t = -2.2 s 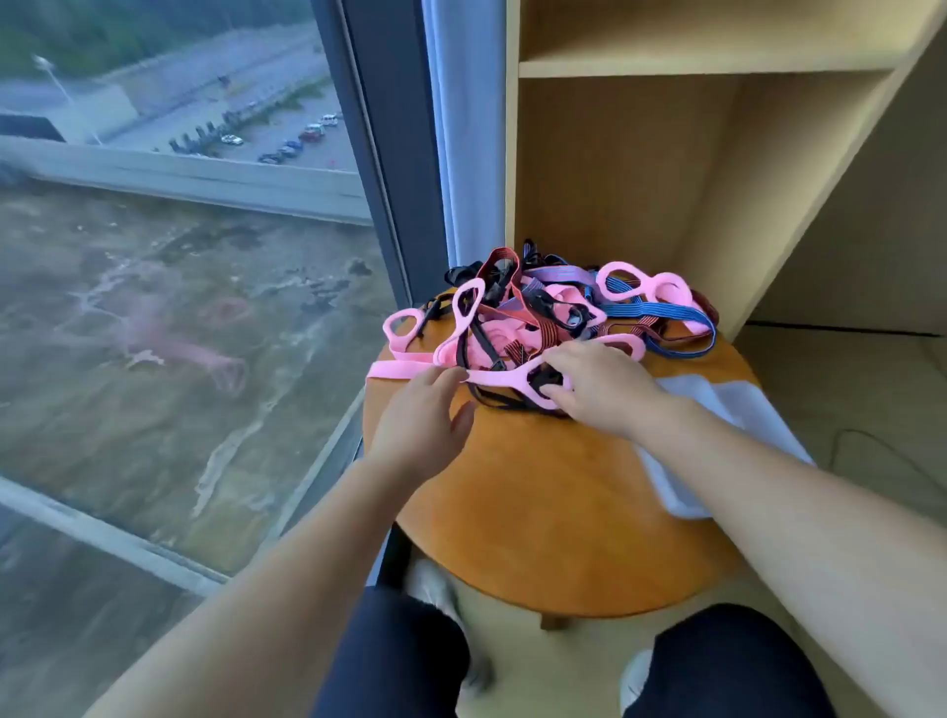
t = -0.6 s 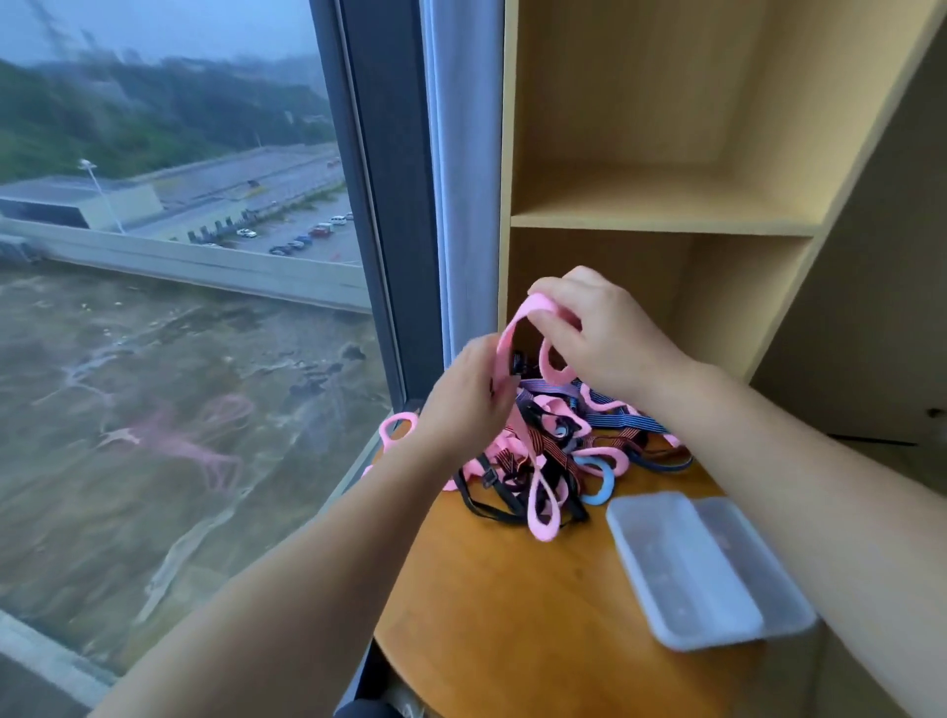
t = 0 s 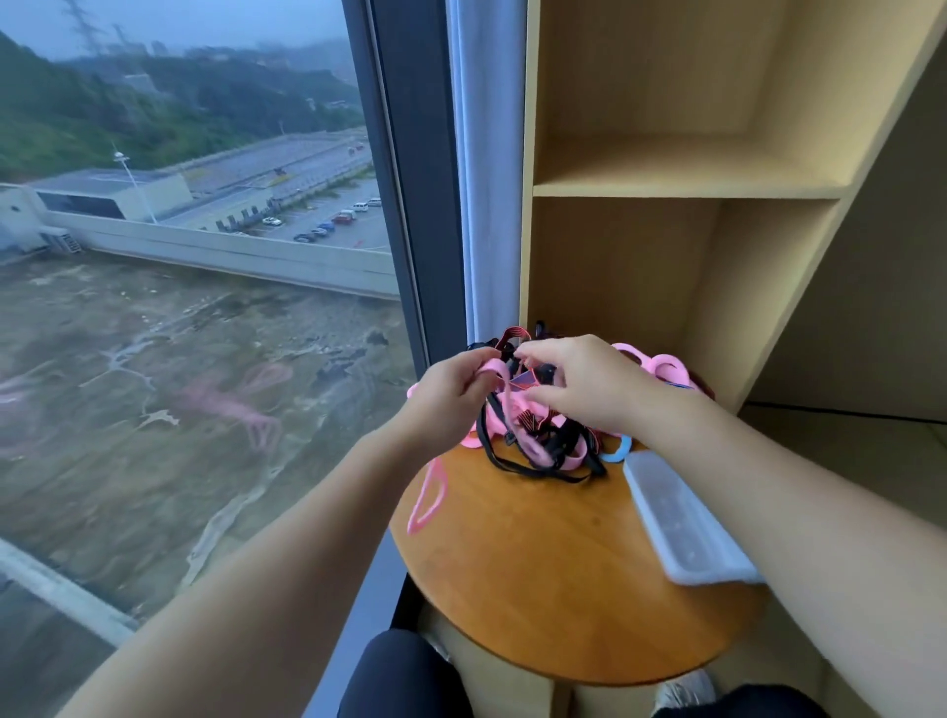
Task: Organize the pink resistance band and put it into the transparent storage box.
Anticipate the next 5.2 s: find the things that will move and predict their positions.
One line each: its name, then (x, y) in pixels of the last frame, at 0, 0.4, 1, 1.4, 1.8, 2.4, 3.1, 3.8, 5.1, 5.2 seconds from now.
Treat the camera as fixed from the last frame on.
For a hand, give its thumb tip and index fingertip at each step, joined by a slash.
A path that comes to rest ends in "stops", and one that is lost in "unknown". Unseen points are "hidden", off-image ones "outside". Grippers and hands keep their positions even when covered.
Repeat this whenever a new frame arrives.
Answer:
pink resistance band: (500, 373) (475, 411) (454, 465) (450, 502) (436, 504) (431, 479) (473, 437) (491, 434) (458, 350) (444, 368)
pink resistance band: (420, 432) (420, 432) (420, 432) (420, 432) (410, 432) (420, 413) (494, 304) (562, 417) hidden hidden
left hand: (491, 367)/(512, 373) (439, 447)/(450, 437) (407, 487)/(403, 502) (395, 483)/(395, 488) (387, 477)/(377, 461) (381, 448)/(371, 444) (468, 363)/(470, 372) (470, 360)/(485, 339) (433, 197)/(446, 243) (421, 207)/(431, 253)
right hand: (525, 385)/(513, 366) (516, 387)/(500, 397) (529, 441)/(515, 447) (498, 477)/(480, 482) (438, 433)/(423, 429) (424, 384)/(418, 388) (492, 298)/(472, 285) (531, 334)/(520, 342) (470, 228)/(447, 219) (459, 239)/(438, 221)

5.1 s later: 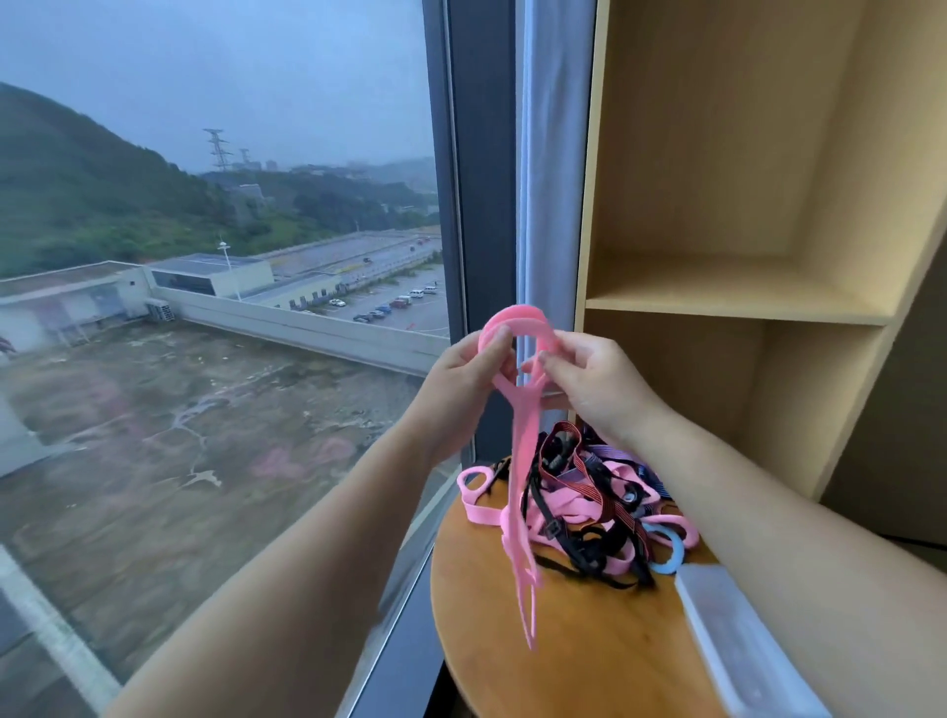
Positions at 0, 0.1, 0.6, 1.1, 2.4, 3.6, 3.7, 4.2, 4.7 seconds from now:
pink resistance band: (522, 452) (508, 467) (455, 512) (409, 476) (446, 467) (502, 434) (509, 430) (492, 470) (519, 459)
pink resistance band: hidden hidden (439, 542) (406, 497) hidden hidden hidden hidden hidden
pink resistance band: (484, 514) (484, 514) (484, 514) (478, 508) (529, 429) (546, 463) (525, 445) (533, 474) (546, 475)
left hand: (512, 330)/(519, 365) (501, 335)/(506, 370) (451, 378)/(471, 428) (402, 404)/(432, 441) (438, 375)/(472, 398) (503, 335)/(523, 341) (511, 334)/(530, 343) (514, 349)/(521, 365) (513, 314)/(547, 339)
right hand: (536, 350)/(518, 341) (527, 358)/(511, 343) (471, 400)/(467, 408) (475, 484)/(465, 496) (510, 373)/(503, 387) (515, 366)/(516, 374) (520, 361)/(520, 352) (516, 370)/(501, 366) (506, 337)/(506, 327)

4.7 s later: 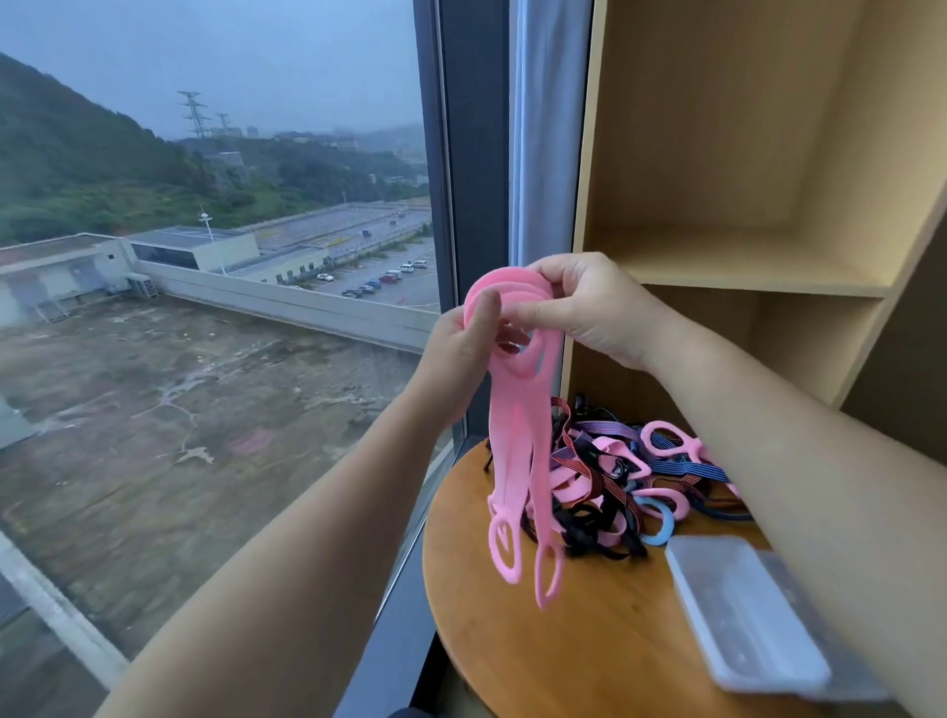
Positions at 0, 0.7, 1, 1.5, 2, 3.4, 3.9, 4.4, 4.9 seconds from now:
pink resistance band: (515, 437) (544, 444) (555, 455) (553, 523) (486, 535) (486, 555) stops
bunch of pink resistance bands: (570, 483) (570, 483) (570, 483) (570, 483) (570, 483) (529, 491) (536, 511) (534, 484) (570, 463)
tangle of black and striped straps: (604, 481) (604, 481) (604, 481) (604, 481) (604, 481) (604, 481) (578, 457) (574, 452) (601, 443)
left hand: (508, 281)/(543, 310) (565, 391)/(555, 374) (579, 466)/(568, 438) (564, 556)/(575, 534) (484, 534)/(480, 526) (493, 509)/(492, 472) (513, 508)/(524, 504) (521, 489)/(522, 486) (526, 421)/(527, 420)
right hand: (500, 307)/(500, 296) (531, 280)/(524, 275) (547, 316)/(542, 310) (542, 371)/(535, 365) (472, 425)/(474, 430) (526, 490)/(530, 477) (555, 523)/(556, 498) (534, 522)/(550, 506) (610, 470)/(614, 469)

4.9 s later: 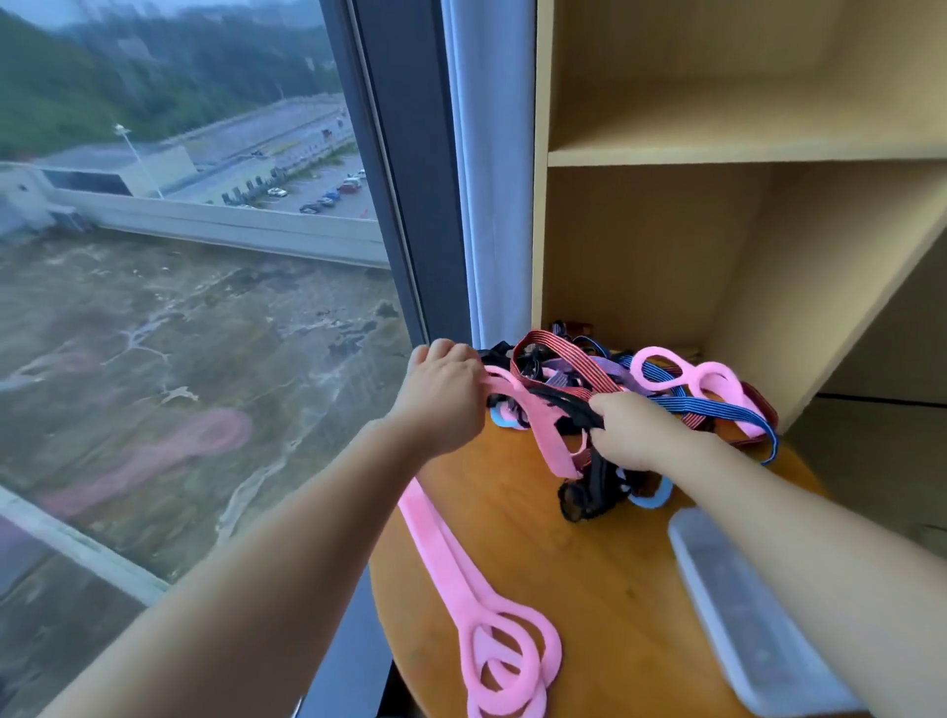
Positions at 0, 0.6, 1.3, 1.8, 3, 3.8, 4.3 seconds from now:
bunch of pink resistance bands: (545, 429) (478, 386) (507, 397) (467, 271) (457, 243) (412, 251) (370, 537)
tangle of black and striped straps: (584, 407) (589, 450) (589, 450) (589, 450) (573, 418) (565, 434) (565, 434)
left hand: (482, 381)/(484, 376) (505, 182)/(481, 175) (450, 189)/(449, 117) outside outside outside (323, 233)/(320, 229)
right hand: (597, 430)/(602, 431) (507, 265)/(524, 201) (498, 200)/(472, 184) (390, 196)/(435, 151) (496, 458)/(497, 444) (395, 332)/(456, 247) (437, 506)/(433, 474)

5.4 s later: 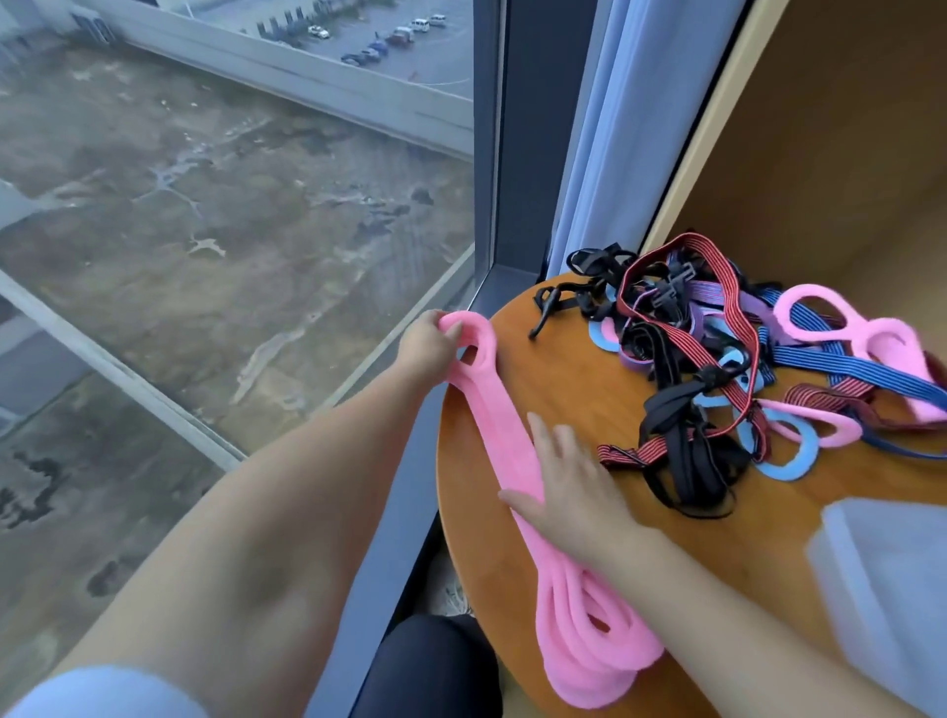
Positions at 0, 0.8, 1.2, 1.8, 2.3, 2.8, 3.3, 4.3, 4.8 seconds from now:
bunch of pink resistance bands: (513, 466) (574, 518) stops
pink resistance band: (799, 417) (803, 416) (833, 370) outside outside (732, 279) (563, 408) hidden hidden
light blue resistance band: (725, 378) (725, 378) (725, 378) (725, 378) (725, 378) (725, 378) (725, 378) (725, 378) (736, 400)
tangle of black and striped straps: (688, 363) (732, 370) (765, 355) (756, 390) (756, 390) (756, 390) (756, 390) (756, 390) (732, 376)
left hand: (459, 324)/(451, 326) (699, 370)/(697, 358) (768, 361)/(769, 344) outside outside outside (498, 235)/(506, 231) (519, 338)/(517, 319) (690, 341)/(713, 337)
right hand: (499, 487)/(530, 410) (856, 429)/(861, 415) (906, 362)/(885, 370) outside outside (702, 446)/(700, 433) (601, 552)/(597, 542) (787, 440)/(771, 411) (747, 405)/(770, 394)

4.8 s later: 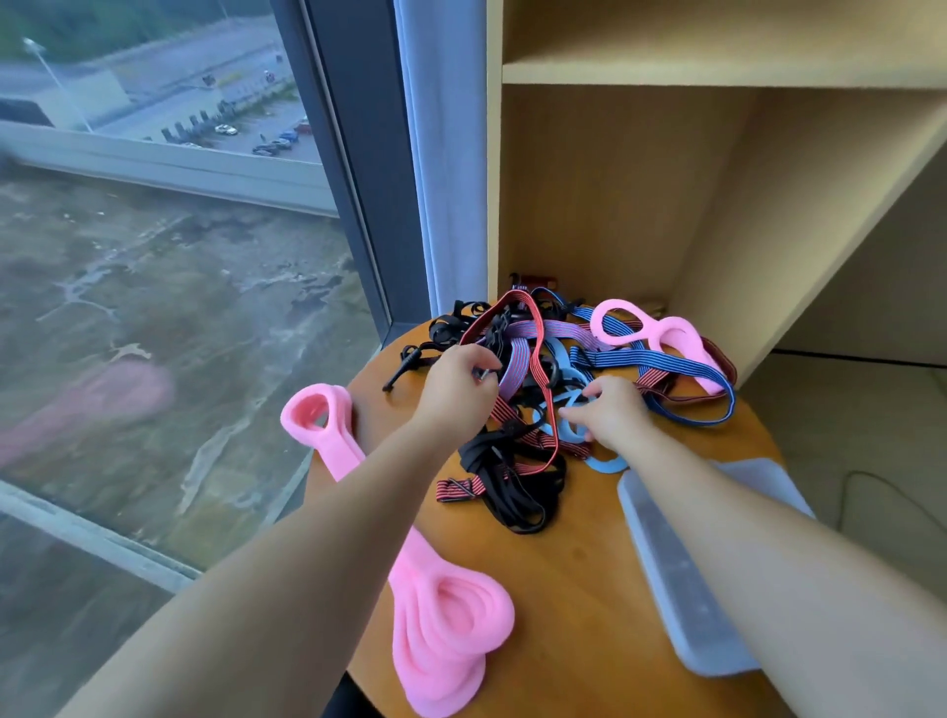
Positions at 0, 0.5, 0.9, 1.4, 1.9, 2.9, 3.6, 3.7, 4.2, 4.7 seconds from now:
light blue resistance band: (570, 407) (593, 326) (679, 208) (564, 251) (499, 332) (543, 276) (521, 233) (525, 233) (563, 326) (565, 346)
light blue resistance band: (589, 452) (589, 452) (589, 452) (589, 452) (582, 403) (632, 183) (609, 213) (598, 285) (578, 330) (582, 342)
left hand: (488, 369)/(502, 363) (605, 289)/(607, 302) (659, 24)/(684, 58) (555, 62)/(581, 85) (513, 195)/(543, 214) (491, 68)/(549, 85) outside outside (561, 163)/(600, 186) (548, 234)/(580, 249)
right hand: (562, 411)/(583, 397) (638, 275)/(642, 240) (713, 97)/(745, 53) (638, 389)/(646, 409) (630, 441)/(616, 440) (689, 6)/outside outside outside (681, 226)/(667, 231) (659, 327)/(652, 298)

